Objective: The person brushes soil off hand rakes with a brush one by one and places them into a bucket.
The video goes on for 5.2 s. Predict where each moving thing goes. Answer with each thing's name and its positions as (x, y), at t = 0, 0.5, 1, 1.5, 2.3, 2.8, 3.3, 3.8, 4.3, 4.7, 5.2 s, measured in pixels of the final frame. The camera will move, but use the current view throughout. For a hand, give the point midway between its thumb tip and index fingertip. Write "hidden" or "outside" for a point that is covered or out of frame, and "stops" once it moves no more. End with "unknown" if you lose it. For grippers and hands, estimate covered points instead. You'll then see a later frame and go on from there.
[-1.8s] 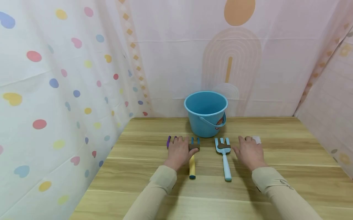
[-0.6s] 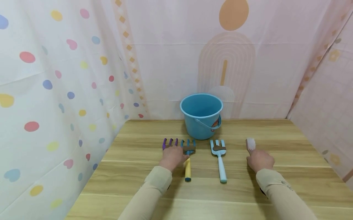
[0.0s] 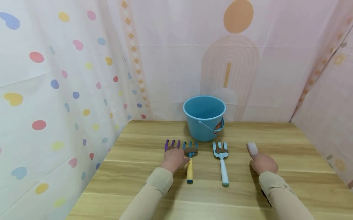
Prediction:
pink cleaning brush: (255, 156) (255, 156) (255, 154) (254, 151) (249, 147) (248, 147) (246, 146) (241, 147) (236, 148) (228, 149) (222, 149)

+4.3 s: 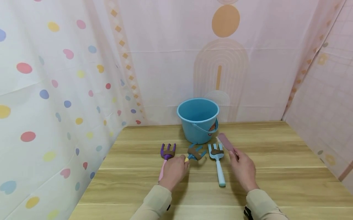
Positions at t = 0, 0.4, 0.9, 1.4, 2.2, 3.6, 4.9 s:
pink cleaning brush: (231, 149) (223, 150) (217, 150) (207, 155) stops
teal rake with yellow handle: (186, 160) (186, 160) (188, 162) (189, 162) (191, 164) stops
left hand: (178, 162) (177, 163) (180, 165) (181, 165) (182, 168) stops
right hand: (222, 149) (216, 151) (210, 152) (199, 155) stops

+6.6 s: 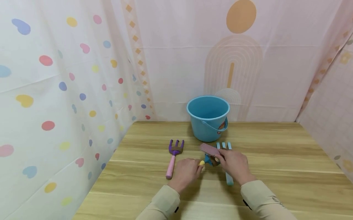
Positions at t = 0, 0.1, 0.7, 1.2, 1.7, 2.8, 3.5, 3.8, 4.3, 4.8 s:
pink cleaning brush: (217, 153) (217, 152) (218, 151) (219, 151) (223, 147) stops
right hand: (207, 153) (208, 153) (209, 151) (210, 150) (214, 146) (211, 149) (215, 146) stops

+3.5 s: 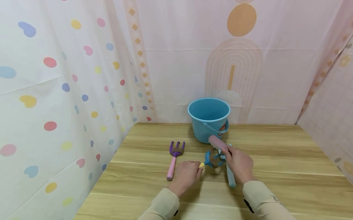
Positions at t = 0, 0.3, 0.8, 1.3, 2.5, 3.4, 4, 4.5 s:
pink cleaning brush: (224, 148) (223, 150) (223, 151) (223, 150) (222, 150) (222, 148) (221, 150) (215, 156)
right hand: (216, 148) (215, 150) (215, 151) (215, 150) (214, 150) (213, 149) (213, 151) (208, 156)

